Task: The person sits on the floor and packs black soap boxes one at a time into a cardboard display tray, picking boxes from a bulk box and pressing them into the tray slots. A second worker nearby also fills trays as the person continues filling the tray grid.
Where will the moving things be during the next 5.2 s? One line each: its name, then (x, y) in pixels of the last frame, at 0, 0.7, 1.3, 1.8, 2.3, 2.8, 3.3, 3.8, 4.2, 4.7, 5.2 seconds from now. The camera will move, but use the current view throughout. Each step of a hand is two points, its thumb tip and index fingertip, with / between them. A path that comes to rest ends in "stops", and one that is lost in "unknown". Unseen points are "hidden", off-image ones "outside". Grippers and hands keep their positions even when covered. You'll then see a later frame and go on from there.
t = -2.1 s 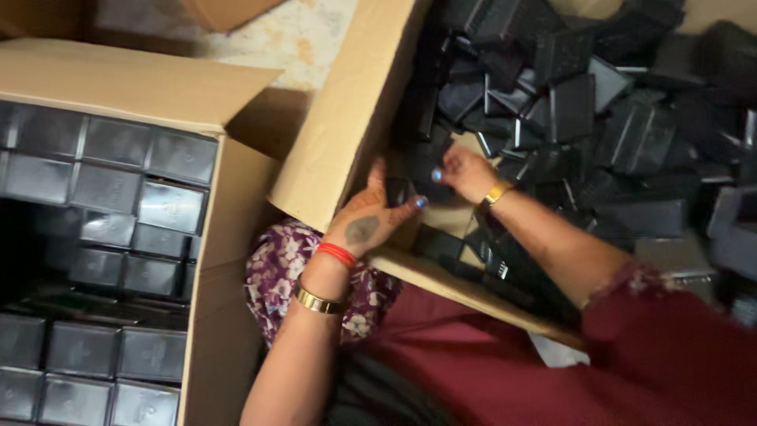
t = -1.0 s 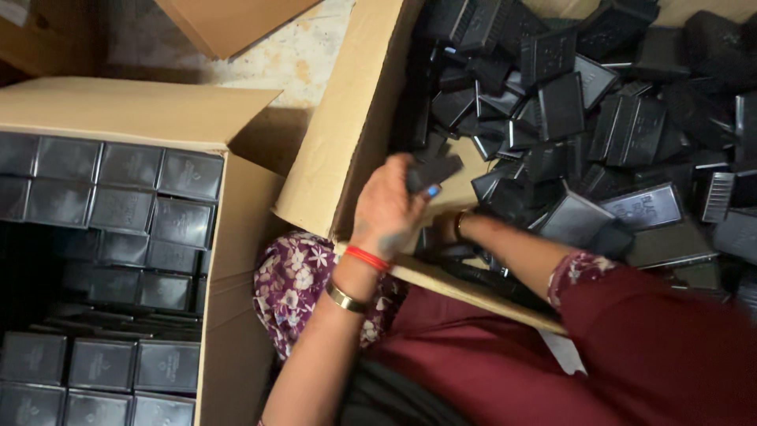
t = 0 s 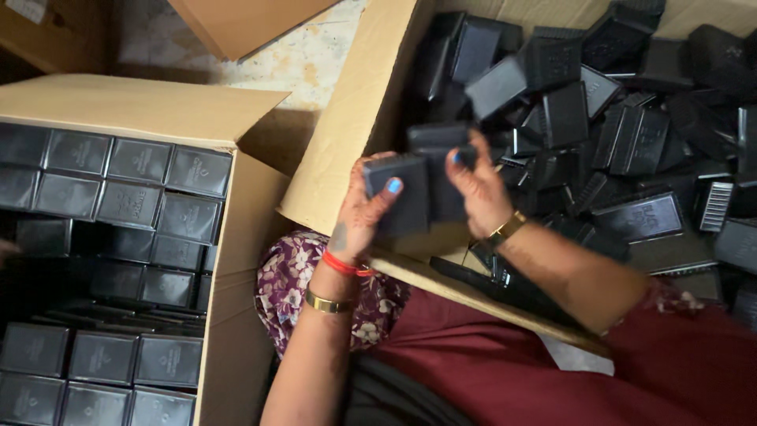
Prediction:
stack of black soap boxes: (400, 195) (351, 266) (336, 290) (318, 342) (343, 291) (387, 308) (288, 341) outside (38, 235) (63, 209) (25, 200)
black soap box: hidden (450, 183) (437, 124) hidden hidden hidden hidden hidden hidden hidden hidden
left hand: (402, 188)/(387, 157) (300, 270)/(339, 235) (282, 308)/(322, 255) (321, 369)/(260, 301) (384, 318)/(316, 279) (430, 344)/(343, 324) (279, 379)/(215, 308) (111, 279)/(55, 286) (163, 275)/(102, 282) (157, 265)/(99, 271) (155, 263)/(100, 268)
right hand: (453, 155)/(451, 130) (427, 212)/(439, 186) (453, 157)/(464, 122) (410, 160)/(405, 149) (440, 149)/(446, 118) (371, 244)/(344, 251) (324, 360)/(262, 263) outside (6, 222)/(24, 226) (0, 191)/(9, 193) outside

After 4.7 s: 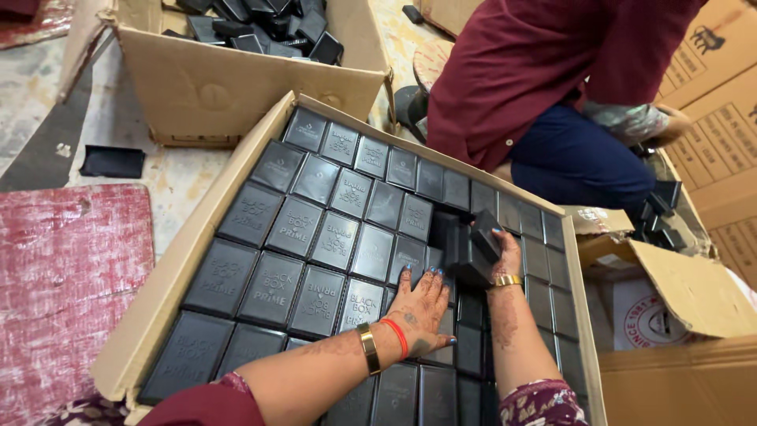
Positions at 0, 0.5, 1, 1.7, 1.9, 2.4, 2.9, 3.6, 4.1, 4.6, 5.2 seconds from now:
stack of black soap boxes: (473, 248) (481, 228) (456, 262) (347, 244) (361, 253) (357, 257) (370, 284) (348, 251) (351, 251) (363, 268) (452, 213)
left hand: (453, 340)/(444, 285) (452, 336)/(445, 284) (460, 297)/(437, 232) (354, 252)/(327, 212) (370, 262)/(362, 230) (348, 249)/(359, 238) (355, 283)/(365, 252) (331, 240)/(352, 243) (342, 242)/(356, 244) (359, 261)/(364, 222) (358, 241)/(367, 216)
right hand: (495, 225)/(489, 224) (516, 217)/(529, 214) (497, 255)/(489, 235) (461, 237)/(462, 217) (475, 236)/(489, 216) (438, 242)/(444, 226) (424, 259)/(422, 241) (425, 244)/(441, 238) (429, 236)/(436, 251) (388, 282)/(408, 230) (462, 200)/(466, 203)

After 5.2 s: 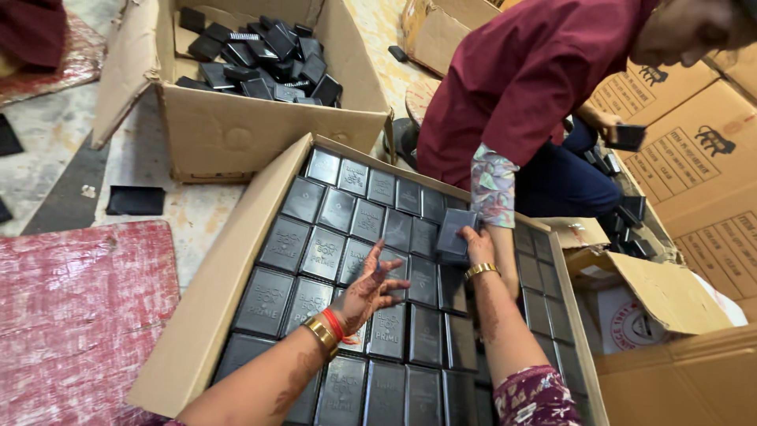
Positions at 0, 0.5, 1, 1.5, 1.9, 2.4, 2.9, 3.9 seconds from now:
stack of black soap boxes: (457, 235) (452, 247) (449, 246) (449, 250) (449, 250) (449, 250) hidden hidden
left hand: (380, 265)/(381, 241) (379, 265)/(384, 244) (366, 265)/(382, 248) (381, 272)/(398, 258) (438, 411)/(448, 343) outside/(445, 408) outside/(473, 413) outside
right hand: (462, 223)/(464, 225) (459, 234)/(451, 240) (444, 235)/(457, 226) (443, 274)/(439, 273) (437, 309)/(435, 302) outside outside outside

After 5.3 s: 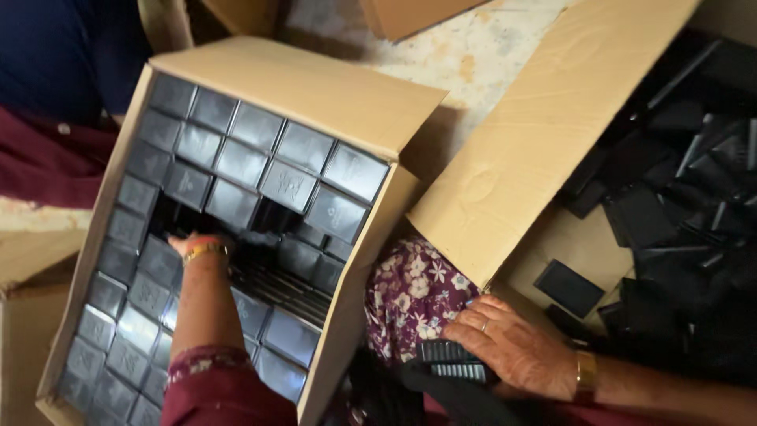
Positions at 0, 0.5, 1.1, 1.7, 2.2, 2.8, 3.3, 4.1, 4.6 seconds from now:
stack of black soap boxes: (454, 361) (464, 347) (487, 420) (422, 390) (419, 383) (491, 372) (448, 354) (483, 417) (463, 340)
black soap box: (569, 288) (569, 288) (569, 288) (556, 283) (589, 227) hidden hidden hidden hidden
left hand: (242, 233)/(218, 219) (282, 279)/(281, 255) (475, 418)/(424, 304) (399, 373)/(389, 314) (370, 351)/(380, 318) (490, 413)/(411, 291) (446, 367)/(414, 317) outside/(397, 333) (467, 373)/(461, 292)
right hand: (474, 356)/(444, 326) (467, 380)/(462, 304) (551, 189)/(593, 145) (536, 272)/(558, 255) (557, 222)/(591, 196) (575, 285)/(529, 219) (541, 197)/(552, 194) (532, 370)/(483, 299) (465, 308)/(458, 271)

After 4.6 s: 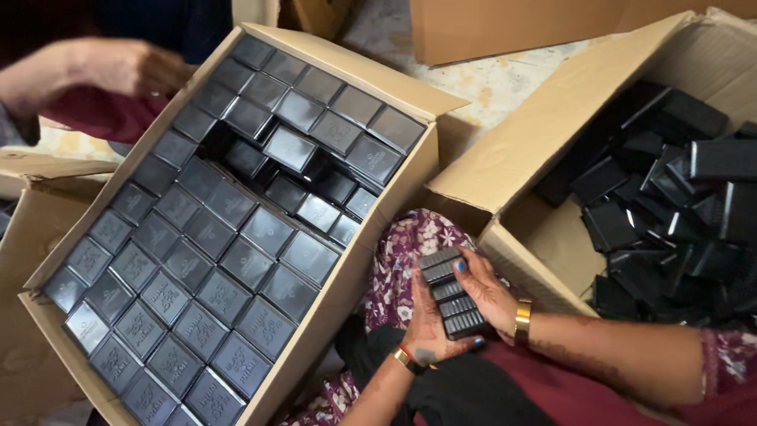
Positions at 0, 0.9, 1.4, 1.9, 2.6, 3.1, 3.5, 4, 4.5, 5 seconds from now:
stack of black soap boxes: (455, 293) (313, 188) (308, 165) (308, 163) (331, 152) stops
stack of black soap boxes: hidden hidden hidden hidden (561, 186) (566, 186) (546, 188) (516, 288) (424, 262) (370, 279)
left hand: (454, 327)/(454, 272) (286, 175)/(293, 175) (289, 157)/(298, 159) (295, 170)/(305, 171) (286, 206)/(262, 197) (368, 240)/(316, 217) (380, 261)/(323, 231) (515, 302)/(481, 219) (429, 261)/(414, 239) (373, 276)/(367, 257)
right hand: (461, 265)/(456, 245) (470, 277)/(447, 246) (475, 283)/(449, 248) (471, 289)/(451, 250) (567, 181)/(579, 175) (568, 181)/(602, 178) (531, 183)/(550, 178) (542, 311)/(558, 240) (532, 212)/(583, 197) (538, 198)/(543, 183)

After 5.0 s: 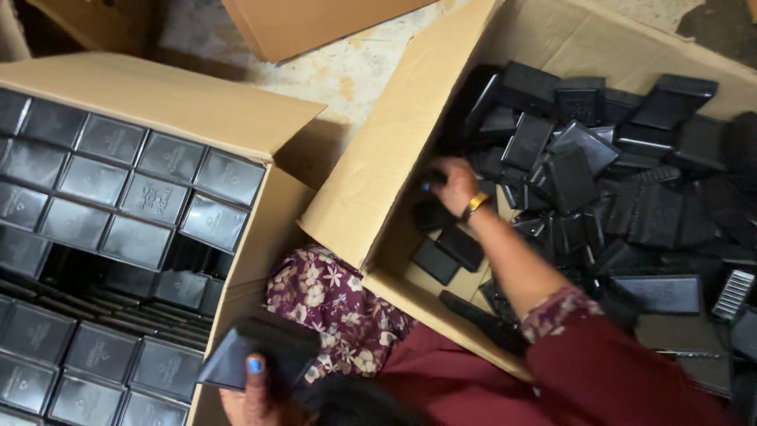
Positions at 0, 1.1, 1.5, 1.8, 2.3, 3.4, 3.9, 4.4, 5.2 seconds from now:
stack of black soap boxes: (260, 353) (307, 347) (364, 351) (405, 322) (367, 322) (335, 336) (236, 328) (166, 282) (202, 249)
black soap box: hidden (459, 178) (493, 168) (376, 264) hidden hidden hidden hidden hidden
left hand: (257, 359)/(251, 327) (303, 347)/(293, 328) (373, 379)/(350, 317) (439, 404)/(337, 262) (392, 353)/(346, 287) (359, 380)/(276, 316) (228, 358)/(195, 298) (112, 284)/(162, 259) (164, 263)/(186, 250)
right hand: (429, 181)/(431, 165) (451, 220)/(472, 197) (514, 157)/(506, 123) (494, 307)/(424, 217) (448, 237)/(457, 219) (353, 324)/(324, 273) (254, 371)/(216, 260) (275, 218)/(269, 190) (275, 268)/(247, 245)

